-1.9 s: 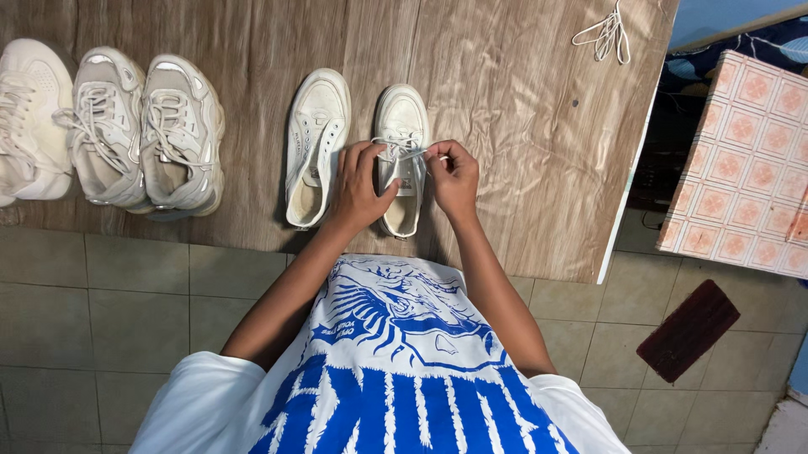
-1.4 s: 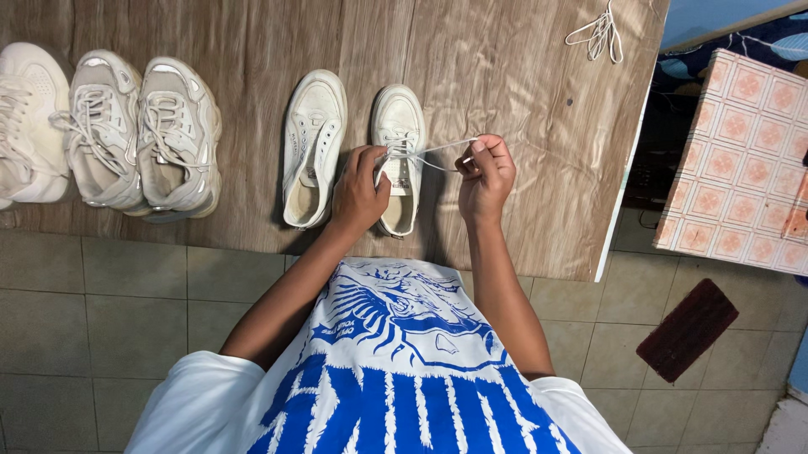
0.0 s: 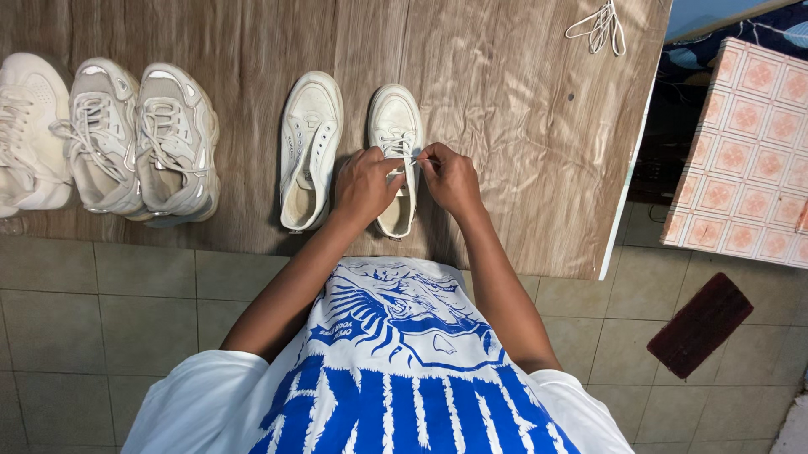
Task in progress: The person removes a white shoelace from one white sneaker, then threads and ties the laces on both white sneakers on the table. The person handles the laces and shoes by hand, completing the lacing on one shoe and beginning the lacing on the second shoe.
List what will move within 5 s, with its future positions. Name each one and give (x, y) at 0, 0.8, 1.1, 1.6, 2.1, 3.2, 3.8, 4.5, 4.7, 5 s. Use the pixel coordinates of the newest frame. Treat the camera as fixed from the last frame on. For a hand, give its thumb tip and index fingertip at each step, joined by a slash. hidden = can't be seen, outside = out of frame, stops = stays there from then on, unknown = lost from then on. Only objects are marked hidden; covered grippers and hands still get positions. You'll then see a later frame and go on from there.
left hand: (402, 179)/(400, 162) (402, 174)/(397, 169) (391, 183)/(385, 179) (355, 188)/(353, 193) (361, 195)/(358, 203) (365, 199)/(359, 207) (354, 183)/(352, 196) (392, 186)/(378, 185) (395, 189)/(387, 173) (388, 163)/(390, 160)
right hand: (422, 161)/(424, 156) (415, 176)/(420, 148) (408, 194)/(421, 154) (409, 181)/(414, 160) (409, 159)/(408, 163) (411, 164)/(412, 165) (410, 171)/(409, 170) (415, 158)/(407, 163) (414, 155)/(407, 162) (409, 166)/(412, 156)

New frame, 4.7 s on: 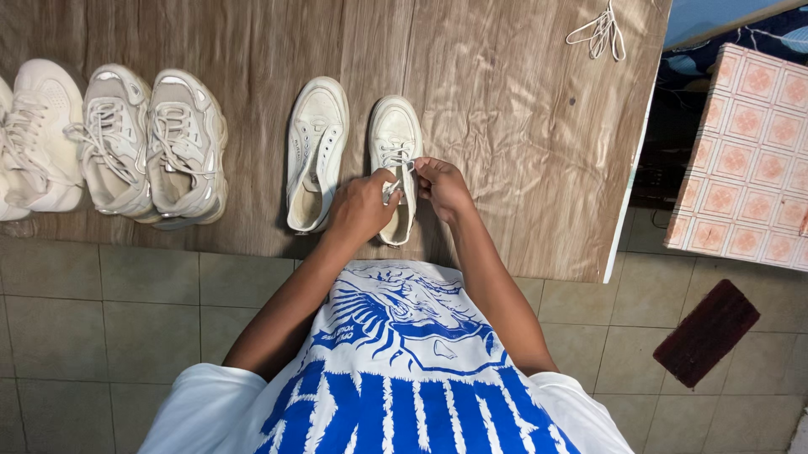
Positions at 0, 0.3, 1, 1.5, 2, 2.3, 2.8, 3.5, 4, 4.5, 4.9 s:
white shoelace: (396, 164) (399, 163) (400, 168) (405, 154) (410, 149) (396, 158) (393, 163) stops
left hand: (399, 192)/(390, 177) (392, 166)/(394, 164) (403, 129)/(415, 140) (396, 140)/(425, 135) (410, 153)/(411, 138) (379, 156)/(373, 154) (333, 169)/(320, 168) (350, 148)/(358, 136) (374, 176)/(372, 173) (378, 174)/(375, 173) (382, 178)/(378, 177)
right hand: (417, 160)/(410, 167) (413, 170)/(415, 161) (397, 183)/(400, 172) (423, 151)/(415, 145) (406, 157)/(398, 160) (418, 148)/(406, 147) (467, 139)/(456, 133) (455, 137)/(445, 129) (438, 154)/(432, 149) (433, 168)/(430, 164) (429, 173)/(423, 168)

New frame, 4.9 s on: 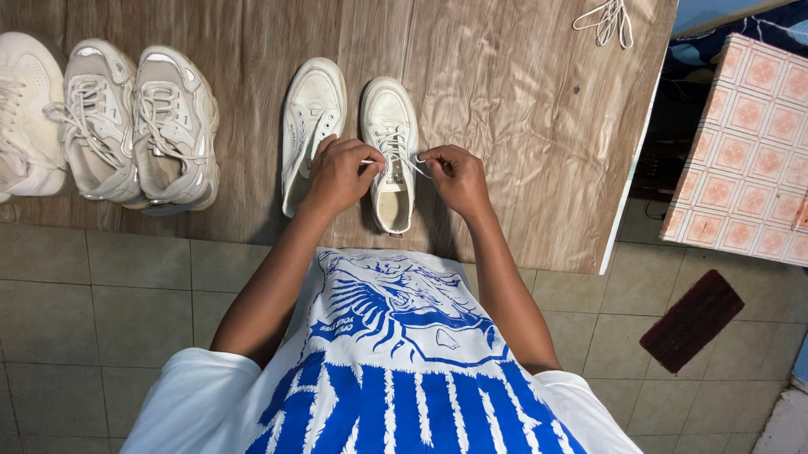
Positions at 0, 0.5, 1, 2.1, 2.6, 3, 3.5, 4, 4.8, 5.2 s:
left hand: (382, 167)/(378, 165) (386, 171)/(379, 164) (378, 173)/(389, 162) (379, 172)/(383, 166) (379, 166)/(376, 168) (377, 171)/(380, 161) (350, 160)/(352, 157) (373, 178)/(365, 168) (390, 176)/(374, 148) (387, 176)/(376, 162)
right hand: (431, 162)/(425, 156) (425, 161)/(419, 162) (417, 165)/(413, 166) (398, 183)/(410, 156) (410, 183)/(401, 161) (405, 172)/(403, 163) (404, 170)/(405, 160) (405, 174)/(406, 166) (446, 169)/(446, 167) (421, 181)/(415, 174)

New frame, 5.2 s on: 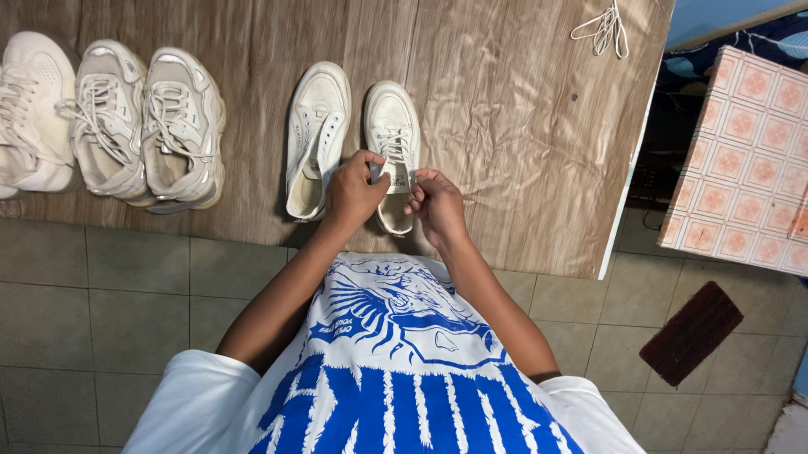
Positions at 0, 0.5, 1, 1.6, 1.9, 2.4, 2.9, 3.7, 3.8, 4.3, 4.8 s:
left hand: (389, 175)/(379, 162) (394, 183)/(379, 169) (384, 164)/(381, 168) (385, 191)/(373, 195) (389, 201)/(382, 205) (403, 172)/(403, 166) (367, 148)/(366, 134) (388, 174)/(383, 166) (395, 197)/(381, 167) (380, 183)/(370, 162) (371, 172)/(374, 165)
right hand: (423, 181)/(416, 175) (415, 185)/(416, 179) (408, 185)/(414, 182) (404, 195)/(417, 200) (411, 192)/(410, 197) (417, 169)/(402, 156) (433, 153)/(422, 152) (433, 154)/(434, 154) (435, 153)/(436, 153) (439, 158)/(441, 155) (418, 185)/(416, 177)

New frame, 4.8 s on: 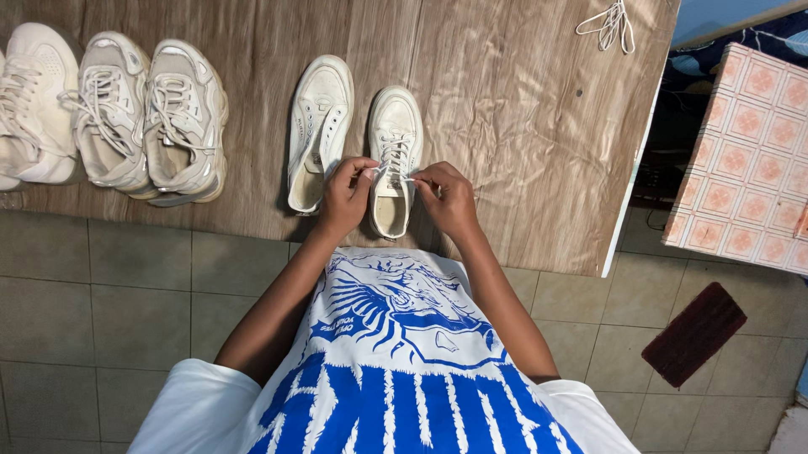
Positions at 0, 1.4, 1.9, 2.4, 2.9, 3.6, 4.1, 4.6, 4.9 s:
white canvas sneaker: (394, 161) (389, 162) (391, 161) (392, 162) (392, 161) (393, 170) (389, 178) stops
white shoelace: (395, 160) (390, 158) (392, 158) (394, 155) (393, 155) (394, 165) (392, 178) stops
left hand: (369, 170)/(372, 164) (373, 173)/(370, 167) (389, 191)/(379, 173) (374, 184)/(383, 174) (379, 183)/(381, 181) (381, 193)/(382, 187) (375, 197)/(372, 194) (384, 223)/(384, 219) (383, 227)/(384, 223)
right hand: (417, 184)/(415, 176) (399, 193)/(405, 181) (402, 191)/(408, 176) (402, 190)/(399, 177) (402, 185)/(401, 177) (425, 182)/(424, 177) (423, 190)/(421, 186) (421, 188)/(418, 182) (417, 197)/(412, 189)

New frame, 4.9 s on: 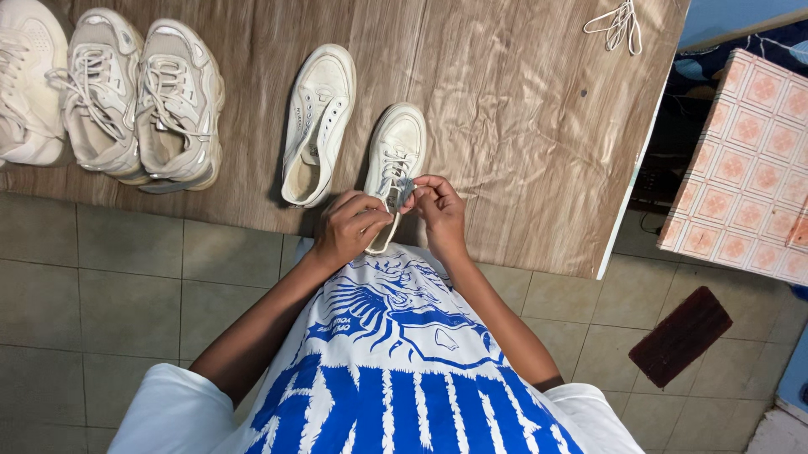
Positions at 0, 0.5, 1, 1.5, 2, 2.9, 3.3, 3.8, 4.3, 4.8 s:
white shoelace: (395, 174) (394, 174) (393, 175) (392, 174) (397, 174) (399, 166) (399, 160) stops
left hand: (385, 221)/(387, 218) (375, 215)/(382, 210) (383, 184)/(381, 181) (380, 178)/(376, 180) (382, 206)/(389, 183) (402, 184)/(397, 178) (400, 179)/(397, 175) (399, 182)/(400, 171) (405, 178)/(402, 170) (403, 164)/(401, 151)
right hand: (420, 192)/(415, 184) (388, 199)/(389, 199) (388, 201)/(389, 199) (389, 202)/(395, 199) (395, 197)/(402, 198) (403, 135)/(384, 125) (409, 180)/(425, 154) (412, 177)/(408, 171) (410, 170)/(404, 166) (405, 169)/(399, 172)

